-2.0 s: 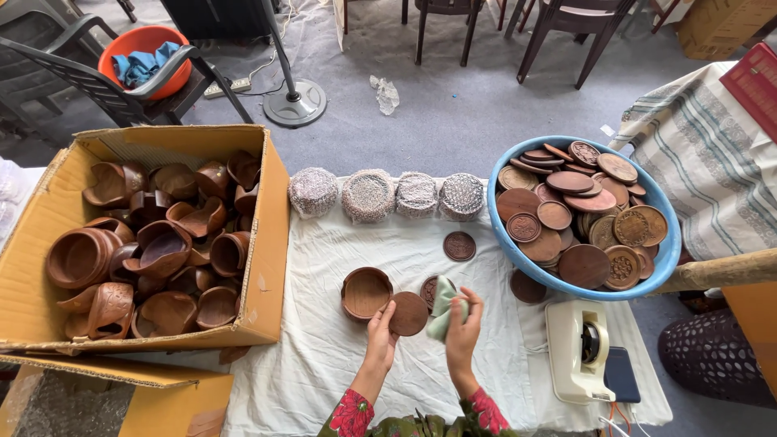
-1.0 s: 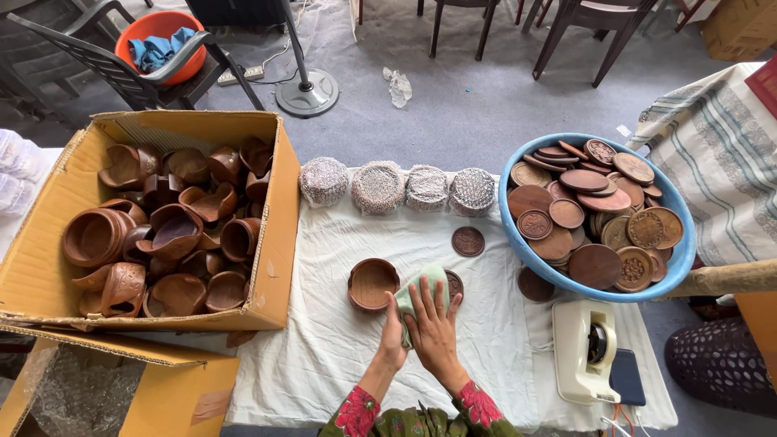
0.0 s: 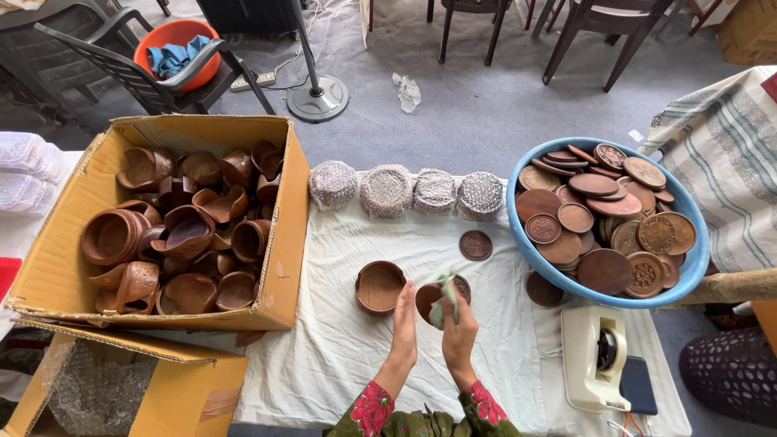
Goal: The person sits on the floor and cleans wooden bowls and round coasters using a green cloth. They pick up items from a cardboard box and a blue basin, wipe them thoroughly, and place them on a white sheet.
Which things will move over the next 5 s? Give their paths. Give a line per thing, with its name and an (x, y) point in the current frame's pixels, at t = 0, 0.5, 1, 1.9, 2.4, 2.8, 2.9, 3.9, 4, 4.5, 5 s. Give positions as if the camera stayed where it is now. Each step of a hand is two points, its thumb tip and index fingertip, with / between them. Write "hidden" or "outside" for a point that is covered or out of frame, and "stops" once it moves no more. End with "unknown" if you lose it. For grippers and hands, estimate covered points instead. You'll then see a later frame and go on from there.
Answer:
green cloth: (446, 299) (418, 310) (418, 311) (411, 315) (444, 292) (425, 304) (436, 303) (430, 298) (431, 301) (431, 294) (423, 314)
left hand: (409, 295)/(415, 286) (403, 305)/(428, 297) (400, 302)/(427, 290) (389, 297)/(413, 294) (420, 301)/(437, 292) (414, 298)/(430, 285) (420, 300)/(436, 287) (396, 299)/(436, 300) (400, 300)/(433, 305) (400, 300)/(420, 297) (406, 303)/(428, 301)
right hand: (443, 301)/(447, 284) (412, 326)/(414, 292) (407, 332)/(413, 295) (407, 335)/(408, 306) (451, 292)/(451, 283) (430, 316)/(435, 288) (434, 313)/(443, 285) (415, 322)/(415, 311) (414, 327)/(414, 314) (443, 314)/(436, 298) (428, 315)/(436, 285)

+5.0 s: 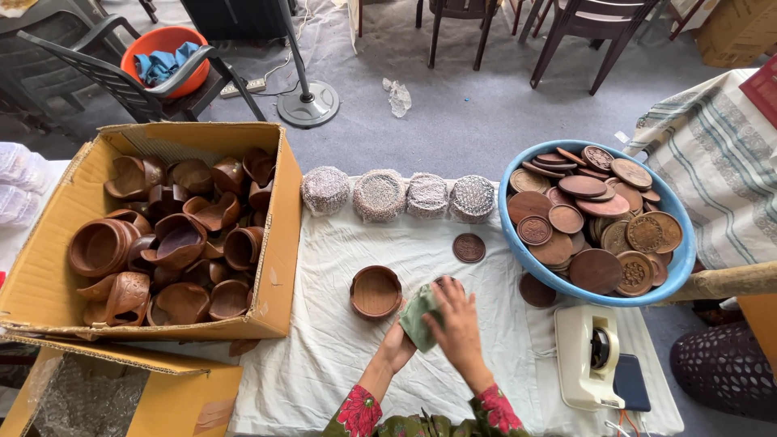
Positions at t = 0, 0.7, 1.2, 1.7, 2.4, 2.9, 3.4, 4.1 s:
green cloth: (420, 317) (414, 320) (417, 315) (440, 304) (453, 324) (456, 327) (450, 328) (506, 332)
carved brown wooden coaster: (414, 309) (410, 301) (424, 299) (441, 316) (383, 293) (379, 288) stops
left hand: (404, 306)/(426, 304) (390, 301)/(420, 298) (386, 300)/(423, 294) (450, 333)/(452, 302) (399, 315)/(373, 273) (393, 305)/(376, 288) (398, 309)/(380, 291) (433, 317)/(428, 288)
right hand: (425, 317)/(432, 287) (409, 345)/(408, 310) (407, 337)/(406, 301) (463, 301)/(441, 293) (449, 318)/(451, 314) (453, 321)/(455, 319) (448, 322)/(448, 321) (518, 324)/(510, 321)

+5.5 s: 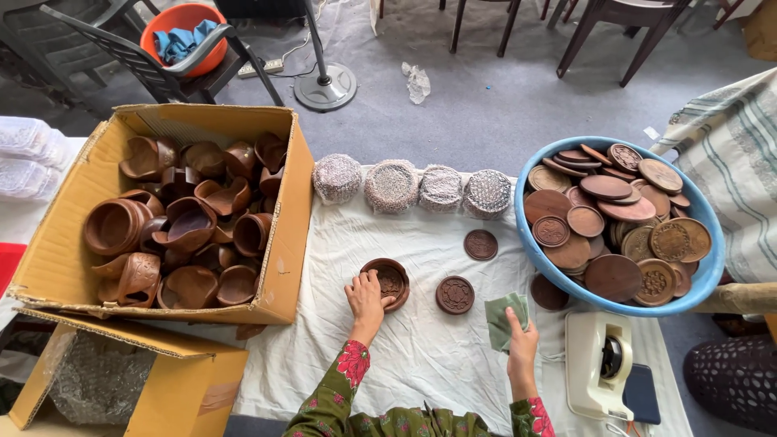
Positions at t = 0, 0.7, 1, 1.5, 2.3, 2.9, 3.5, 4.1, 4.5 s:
green cloth: (505, 319) (614, 292) (608, 296) (617, 291) (430, 313) (411, 303) (404, 310) (446, 284) (420, 304)
carved brown wooden coaster: (387, 283) (450, 298) (456, 296) stops
dark plain wooden coaster: (613, 278) (613, 278) (614, 276) (622, 265) (431, 307) (433, 304) (424, 307) (439, 314) hidden
left hand: (394, 298)/(372, 272) (441, 298)/(431, 280) (456, 314)/(444, 282) (453, 304)/(439, 280) (415, 286)/(450, 280) (412, 288)/(445, 283) (414, 293)/(437, 287) (421, 298)/(440, 292) (405, 294)/(432, 290)
right hand: (511, 310)/(509, 305) (615, 285)/(628, 285) (606, 287)/(648, 282) (614, 280)/(631, 277) (440, 320)/(438, 297) (407, 329)/(407, 295) (404, 333)/(407, 299) (454, 296)/(454, 282) (418, 323)/(415, 298)

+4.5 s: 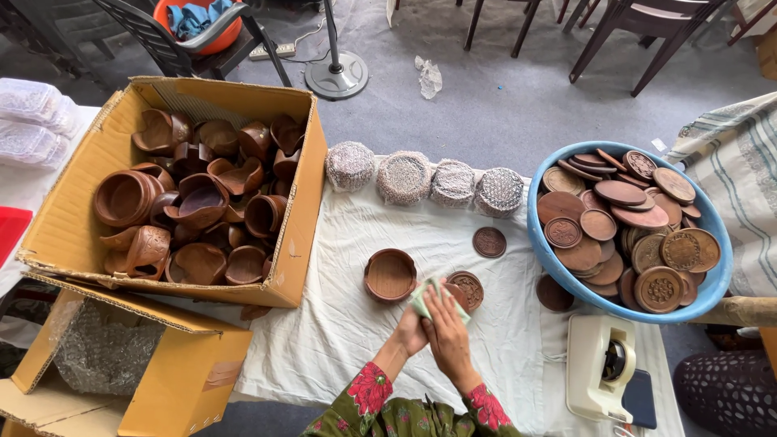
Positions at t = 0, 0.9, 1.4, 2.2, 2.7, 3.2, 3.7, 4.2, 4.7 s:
green cloth: (432, 299) (449, 294) (454, 310) (458, 312) (464, 314) (464, 314) (462, 318) (444, 315) (427, 330)
dark plain wooden coaster: hidden hidden (436, 327) (401, 289) (392, 273) stops
left hand: (416, 288)/(442, 286) (427, 300)/(450, 288) (449, 342)/(439, 309) (413, 315)/(385, 268) (406, 294)/(371, 254) (413, 301)/(391, 276) (416, 301)/(400, 272) (437, 308)/(443, 305) (423, 322)/(428, 320)
right hand: (429, 318)/(428, 292) (452, 305)/(458, 282) (446, 316)/(445, 309) (463, 308)/(458, 305) (479, 309)/(466, 305) (478, 308)/(466, 304) (472, 314)/(465, 310) (470, 293)/(486, 274) (541, 210)/(564, 187)

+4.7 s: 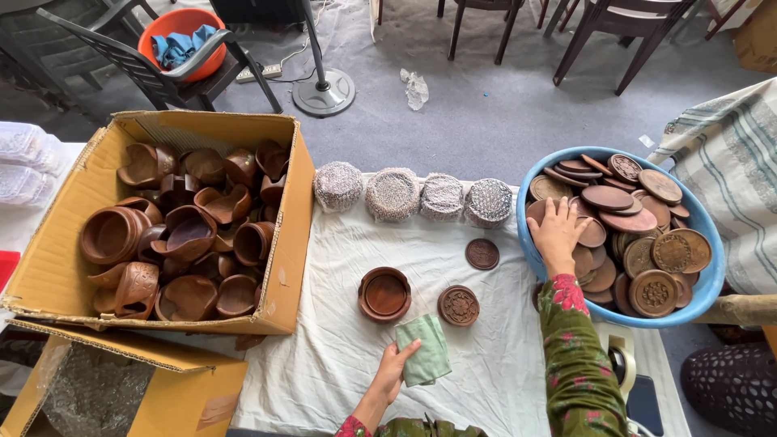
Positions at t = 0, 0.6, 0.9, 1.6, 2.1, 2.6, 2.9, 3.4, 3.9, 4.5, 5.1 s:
green cloth: (421, 348) (421, 345) (421, 342) (425, 365) (451, 338) (453, 315) (421, 328) (417, 342) (427, 336) (447, 344) (418, 346)
reddish plain wooden coaster: (546, 215) (556, 211) (461, 275) (426, 338) (409, 325) (437, 355) (443, 329) (442, 336) (452, 341) (430, 329) (414, 341)
left hand: (417, 341)/(422, 338) (413, 336)/(418, 334) (399, 327)/(414, 326) (424, 330)/(420, 317) (396, 315)/(402, 307) (408, 328)/(446, 327) (382, 322)/(426, 318) (388, 324)/(433, 319) (401, 328)/(439, 322) (408, 322)/(427, 316) (399, 312)/(427, 301)
right hand: (529, 219)/(551, 195) (545, 218)/(548, 205) (467, 299)/(468, 295) (435, 355)/(435, 332) (450, 352)/(457, 328) (431, 338)/(431, 307) (411, 355)/(409, 324) (415, 357)/(421, 322) (421, 354)/(431, 317) (445, 337)/(444, 328) (425, 363)/(423, 334)

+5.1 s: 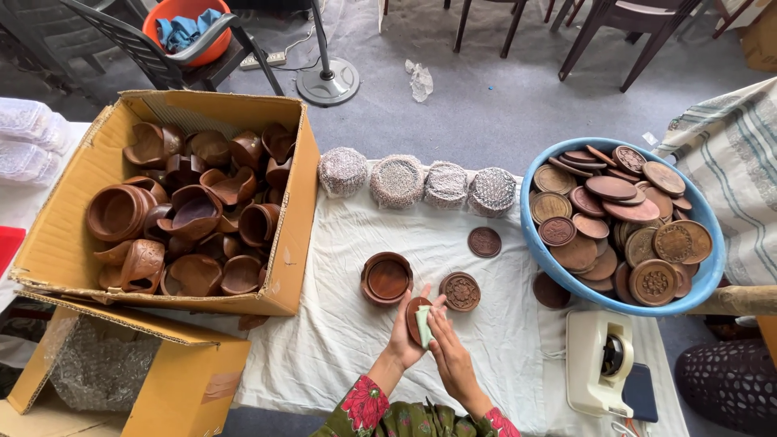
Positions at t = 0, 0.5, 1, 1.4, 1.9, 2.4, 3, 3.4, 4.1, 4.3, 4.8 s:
green cloth: (424, 324) (421, 332) (422, 333) (477, 317) (471, 313) (476, 323) (471, 326) (471, 326) (436, 323) (421, 324) (421, 328)
reddish plain wooden coaster: (419, 320) (432, 313) (435, 310) (458, 309) (451, 327) (388, 282) stops
light brown carved wooden coaster: (573, 252) (573, 252) (573, 252) (573, 252) (573, 252) (573, 252) (573, 252) (573, 252) (573, 252) (578, 250) (618, 267)
left hand: (405, 291)/(432, 283) (409, 293)/(444, 288) (420, 291)/(446, 285) (432, 296)/(450, 292) (437, 328)/(432, 320) (380, 286)/(368, 280) (409, 302)/(394, 280) (411, 301)/(397, 280) (426, 323)/(427, 318) (410, 323)/(410, 320) (411, 327)/(411, 324)
right hand: (429, 341)/(428, 313) (424, 347)/(425, 313) (421, 347)/(432, 310) (472, 313)/(469, 309) (479, 311)/(476, 307) (489, 320)/(480, 317) (484, 322)/(475, 318) (483, 323)/(473, 318) (557, 266)/(572, 255) (563, 252)/(592, 240) (607, 270)/(624, 272)

